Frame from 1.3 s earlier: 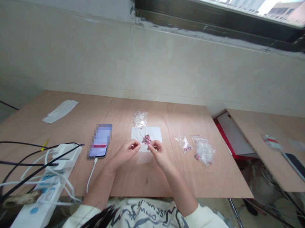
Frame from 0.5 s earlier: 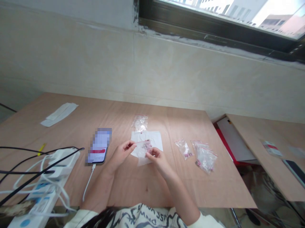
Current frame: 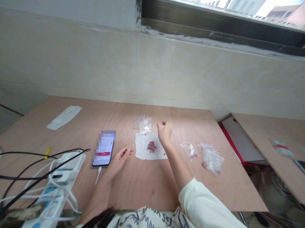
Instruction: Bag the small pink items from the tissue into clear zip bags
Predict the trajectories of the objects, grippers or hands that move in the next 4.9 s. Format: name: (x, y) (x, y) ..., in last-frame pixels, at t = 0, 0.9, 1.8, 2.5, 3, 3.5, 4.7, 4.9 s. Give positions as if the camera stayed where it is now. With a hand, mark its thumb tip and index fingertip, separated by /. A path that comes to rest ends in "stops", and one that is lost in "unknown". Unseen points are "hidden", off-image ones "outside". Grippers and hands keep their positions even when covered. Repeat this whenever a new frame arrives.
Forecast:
clear zip bag: (189, 151) (190, 153) (153, 164) (150, 171) (151, 166) (153, 161) (141, 155) (141, 153)
left hand: (130, 150)/(133, 151) (139, 156)/(141, 159) (148, 168)/(147, 169) (151, 171)/(147, 172) (151, 164)/(149, 169) (148, 162)/(145, 168) (135, 155)/(135, 156) (135, 156)/(134, 155)
right hand: (159, 125)/(162, 124) (185, 151)/(182, 149) (157, 156)/(158, 157) (148, 166)/(148, 172) (151, 164)/(153, 171) (151, 161)/(149, 159) (149, 153)/(150, 155) (150, 151)/(150, 153)

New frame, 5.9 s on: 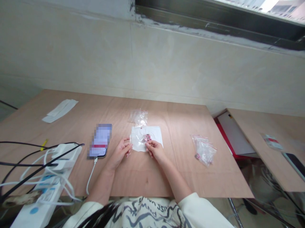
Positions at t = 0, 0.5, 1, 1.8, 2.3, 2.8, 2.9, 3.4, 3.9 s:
clear zip bag: (138, 137) (139, 137) (140, 138) (140, 139) (142, 145) (141, 155) (142, 154) (139, 152) (142, 156)
left hand: (133, 144)/(131, 139) (134, 142)/(131, 147) (137, 144)/(136, 151) (138, 144)/(135, 152) (133, 143)/(135, 144) (139, 143)/(138, 147) (139, 142)/(138, 146) (142, 144)/(142, 147) (138, 145)/(136, 150)
right hand: (146, 143)/(147, 144) (146, 143)/(147, 144) (147, 143)/(147, 145) (147, 143)/(147, 144) (151, 139)/(151, 139) (148, 142)/(149, 145) (149, 141)/(150, 145) (144, 142)/(146, 145) (144, 143)/(148, 146)

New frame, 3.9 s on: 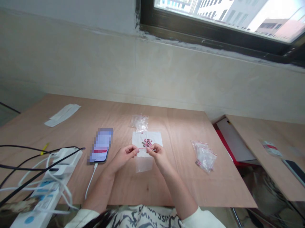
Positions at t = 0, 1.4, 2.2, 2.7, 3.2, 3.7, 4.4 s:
clear zip bag: (144, 160) (139, 123) hidden hidden hidden hidden hidden
clear zip bag: hidden (204, 154) (221, 158) (150, 156) (142, 155) (144, 157) (145, 156)
left hand: (139, 149)/(137, 155) (135, 151)/(136, 152) (138, 153)/(139, 154) (145, 153)/(146, 157) (143, 158)/(141, 161) (146, 154)/(145, 160) (142, 157)/(141, 162)
right hand: (146, 147)/(149, 151) (209, 157)/(208, 154) (220, 159)/(219, 155) (154, 153)/(154, 151) (153, 154)/(155, 153) (144, 151)/(145, 157) (145, 153)/(145, 153)

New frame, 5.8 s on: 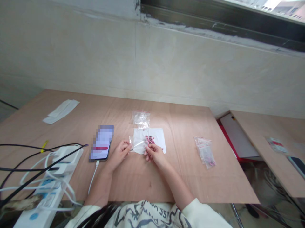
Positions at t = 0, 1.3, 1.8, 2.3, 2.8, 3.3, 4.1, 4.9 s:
clear zip bag: (138, 144) (140, 147) (145, 163) (146, 160) (148, 168) (151, 159) (141, 118) (142, 120)
left hand: (133, 145)/(131, 145) (136, 152)/(134, 150) (142, 150)/(141, 151) (142, 148)/(140, 150) (147, 153)/(145, 158) (146, 149)/(145, 153) (128, 144)/(131, 147) (137, 153)/(137, 157)
right hand: (145, 146)/(147, 149) (149, 147)/(150, 145) (153, 150)/(153, 151) (153, 148)/(154, 150) (149, 152)/(151, 153) (152, 148)/(156, 151) (145, 121)/(145, 124) (209, 158)/(206, 154)

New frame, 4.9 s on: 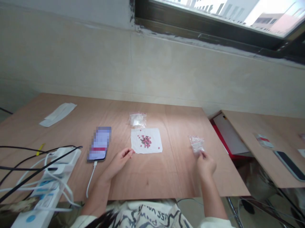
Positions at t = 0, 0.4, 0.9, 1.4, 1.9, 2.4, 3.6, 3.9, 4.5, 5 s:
clear zip bag: (198, 146) (160, 149) (147, 152) (141, 154) (148, 149) (140, 143) (141, 139) (141, 139) (146, 143) (144, 159)
left hand: (134, 151)/(134, 155) (143, 149)/(145, 146) (144, 154)/(142, 157) (139, 150)/(135, 153) (144, 154)/(143, 155) (133, 145)/(132, 150) (135, 139)/(134, 138) (136, 139)/(135, 139) (139, 141)/(139, 140) (142, 146)/(141, 150)
right hand: (202, 154)/(200, 151) (169, 146)/(167, 145) (149, 150)/(150, 151) (145, 152)/(148, 157) (147, 150)/(146, 149) (149, 143)/(151, 144) (146, 143)/(147, 147) (147, 143)/(148, 146) (155, 139)/(153, 140) (152, 147)/(151, 145)

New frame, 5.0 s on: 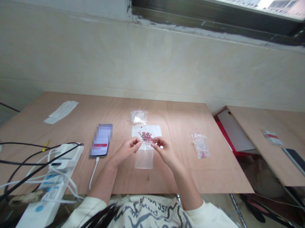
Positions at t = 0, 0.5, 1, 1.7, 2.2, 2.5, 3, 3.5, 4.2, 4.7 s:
clear zip bag: (144, 156) (148, 144) (146, 153) (143, 149) (137, 117) hidden hidden hidden hidden hidden
clear zip bag: hidden hidden hidden hidden hidden (198, 140) (196, 143) (147, 146) (143, 148) (145, 148)
left hand: (142, 142)/(141, 147) (144, 140)/(145, 142) (145, 143)/(145, 148) (137, 138)/(137, 143) (125, 139)/(128, 140) (131, 142)/(133, 143) (135, 144)/(137, 142) (144, 150)/(142, 152) (140, 146)/(138, 149) (136, 143)/(138, 143)
right hand: (152, 143)/(151, 141) (154, 139)/(155, 142) (148, 142)/(149, 145) (147, 144)/(148, 148) (152, 117)/(155, 116) (194, 146)/(197, 142) (193, 144)/(190, 142) (152, 145)/(153, 145) (147, 147)/(151, 151) (149, 150)/(145, 150)

